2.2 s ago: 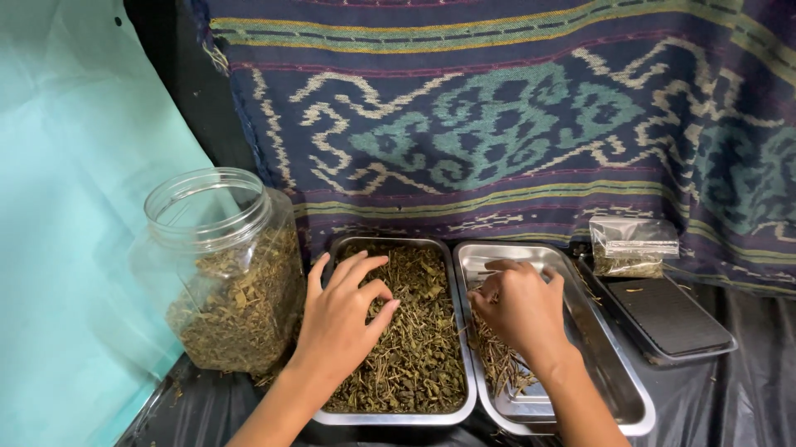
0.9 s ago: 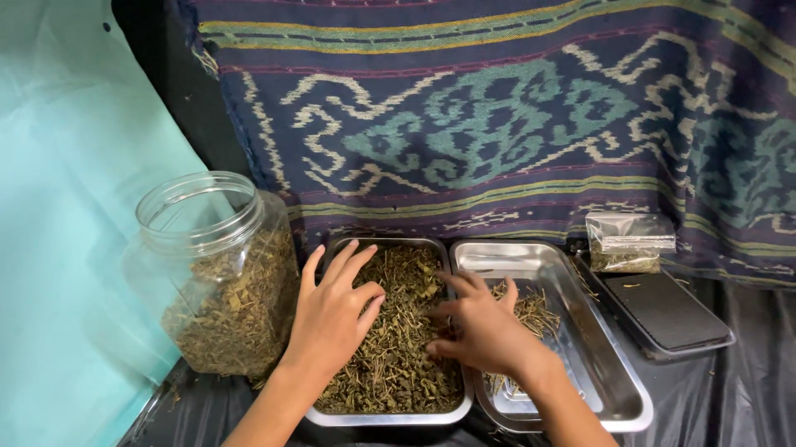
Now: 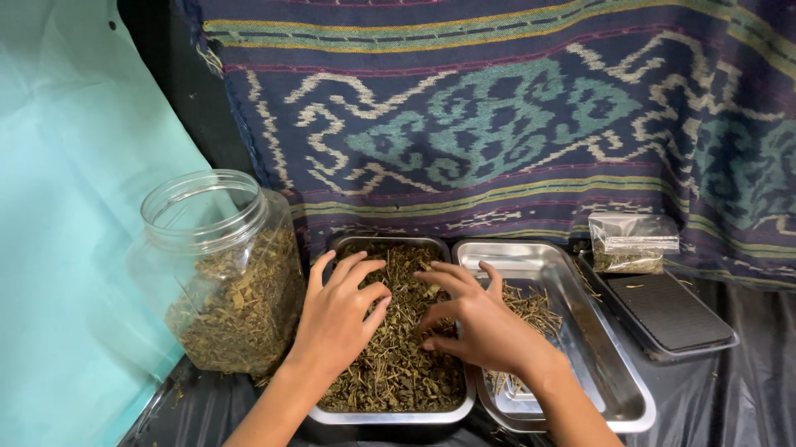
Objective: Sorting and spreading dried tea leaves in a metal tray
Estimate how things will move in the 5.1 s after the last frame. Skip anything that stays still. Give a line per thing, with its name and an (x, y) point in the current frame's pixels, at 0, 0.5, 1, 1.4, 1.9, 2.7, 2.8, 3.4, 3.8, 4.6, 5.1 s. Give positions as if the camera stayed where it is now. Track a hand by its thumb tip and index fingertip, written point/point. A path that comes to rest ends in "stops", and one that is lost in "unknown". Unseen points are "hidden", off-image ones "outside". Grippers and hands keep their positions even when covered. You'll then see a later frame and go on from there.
left hand: (387, 300)/(387, 297) (388, 301)/(388, 297) (385, 301)/(387, 298) (382, 300)/(382, 293) (384, 298)/(382, 296) (385, 302)/(383, 298) (386, 303)/(384, 298) (401, 304)/(399, 298) (411, 318)/(411, 310) (397, 302)/(395, 296) (411, 308)/(409, 298)
right hand: (427, 352)/(424, 338) (437, 346)/(433, 340) (502, 288)/(500, 284) (424, 378)/(411, 359) (420, 368)/(407, 355) (406, 409)/(410, 381) (412, 400)/(409, 385) (421, 328)/(425, 324) (420, 322)/(419, 319) (418, 345)/(418, 340) (423, 304)/(425, 303)

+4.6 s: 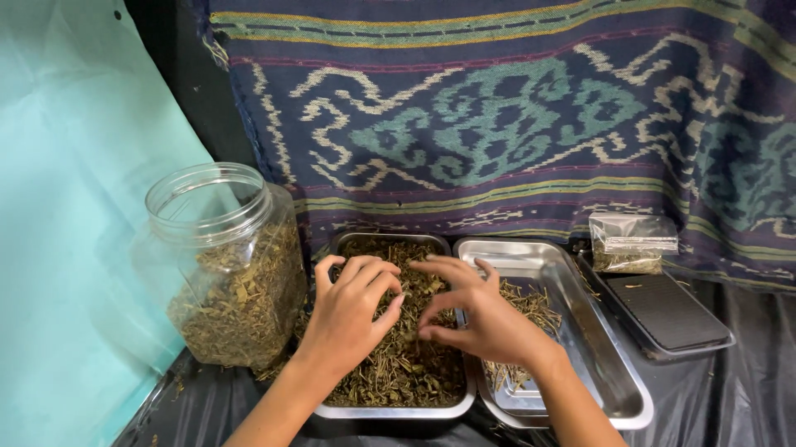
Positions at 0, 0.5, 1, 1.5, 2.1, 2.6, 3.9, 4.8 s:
dried tea leaf piece: hidden (421, 297) (417, 301) (403, 268) hidden hidden hidden hidden
left hand: (400, 299)/(398, 292) (415, 305)/(413, 294) (412, 303)/(411, 294) (395, 272)/(392, 273) (205, 193)/(206, 211) (375, 320)/(367, 305) (386, 304)/(391, 294) (397, 303)/(399, 293)
right hand: (421, 342)/(421, 336) (427, 301)/(429, 299) (421, 299)/(422, 301) (429, 297)/(429, 295) (431, 305)/(435, 300) (428, 311)/(431, 303) (479, 282)/(479, 276) (437, 298)/(438, 294)

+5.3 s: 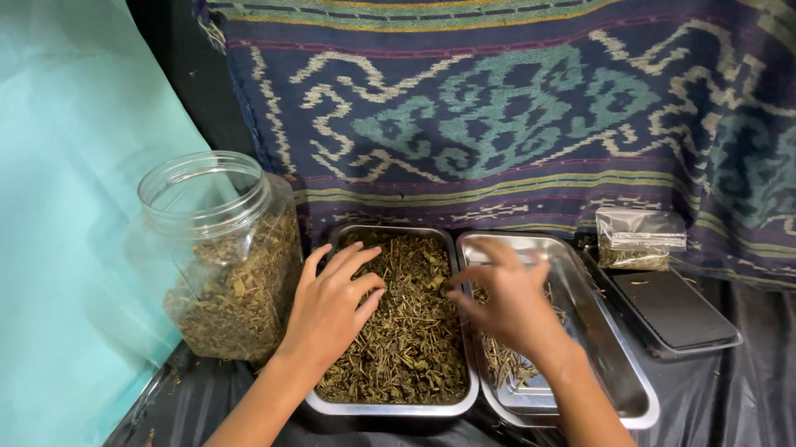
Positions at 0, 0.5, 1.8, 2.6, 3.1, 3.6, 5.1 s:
left hand: (379, 294)/(381, 288) (380, 296)/(384, 291) (378, 295)/(380, 292) (405, 315)/(407, 302) (392, 302)/(390, 297) (406, 307)/(400, 297) (406, 305)/(406, 300)
right hand: (449, 301)/(450, 291) (425, 316)/(427, 311) (434, 349)/(428, 345) (420, 319)/(423, 296) (436, 384)/(440, 377) (418, 310)/(425, 303) (419, 307)/(419, 302)

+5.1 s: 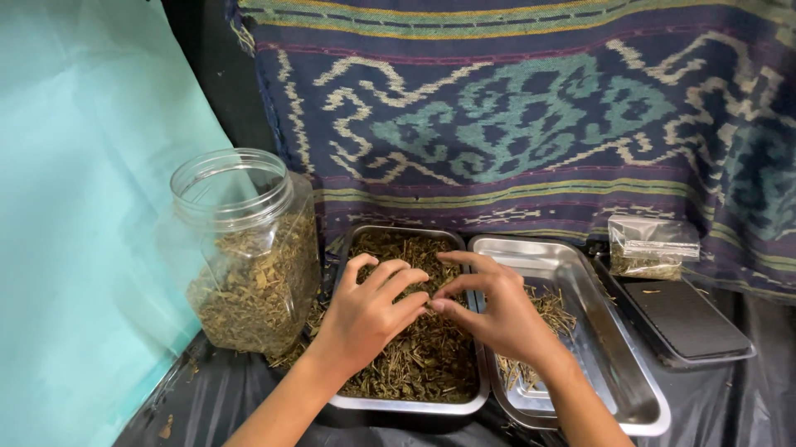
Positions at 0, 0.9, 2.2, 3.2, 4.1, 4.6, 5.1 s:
left hand: (420, 302)/(420, 297) (251, 185)/(245, 185) (397, 290)/(393, 283) (418, 286)/(418, 274) (371, 211)/(379, 211) (422, 313)/(416, 310) (401, 290)/(401, 286)
right hand: (433, 304)/(432, 300) (445, 300)/(447, 292) (433, 324)/(435, 310) (441, 307)/(441, 296) (442, 305)/(456, 308) (443, 322)/(448, 313) (442, 313)/(452, 309)

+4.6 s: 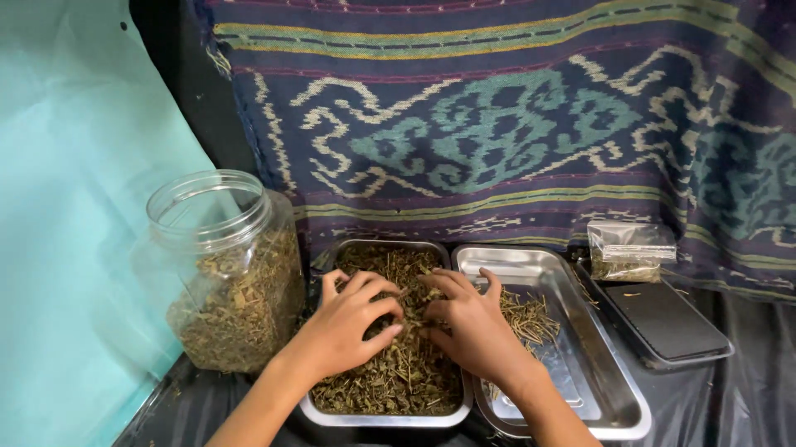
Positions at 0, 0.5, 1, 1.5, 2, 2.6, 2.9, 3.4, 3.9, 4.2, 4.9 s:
left hand: (402, 327)/(397, 325) (381, 305)/(381, 301) (395, 316)/(395, 311) (403, 326)/(397, 320) (401, 318)/(401, 313) (398, 315)/(398, 314) (402, 317)/(400, 312) (410, 324)/(410, 313) (374, 303)/(372, 305) (376, 304)/(376, 307) (370, 299)/(372, 301)
right hand: (424, 335)/(429, 326) (422, 326)/(432, 322) (416, 336)/(419, 329) (417, 325)/(418, 324) (425, 314)/(426, 318) (481, 290)/(490, 305) (426, 320)/(424, 303) (424, 328)/(422, 322) (479, 341)/(470, 307) (498, 321)/(487, 324) (507, 316)/(481, 299)

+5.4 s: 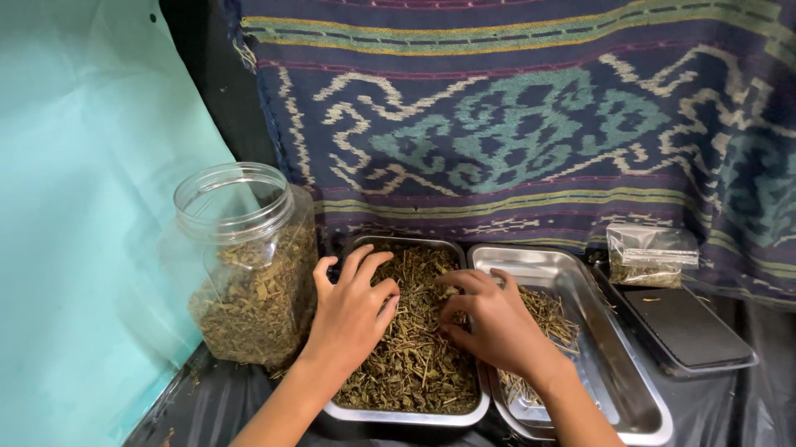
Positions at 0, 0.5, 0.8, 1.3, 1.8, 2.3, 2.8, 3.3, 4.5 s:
left hand: (393, 299)/(392, 299) (394, 295)/(396, 294) (398, 311)/(397, 305) (390, 299)/(390, 291) (393, 300)/(395, 295) (411, 306)/(419, 295) (412, 294)/(417, 291) (226, 160)/(228, 165) (421, 306)/(417, 301)
right hand: (445, 333)/(444, 325) (514, 308)/(511, 293) (437, 334)/(430, 305) (414, 344)/(396, 319) (410, 340)/(406, 328) (432, 305)/(433, 300) (435, 301)/(434, 296) (417, 327)/(417, 313) (437, 305)/(431, 301)

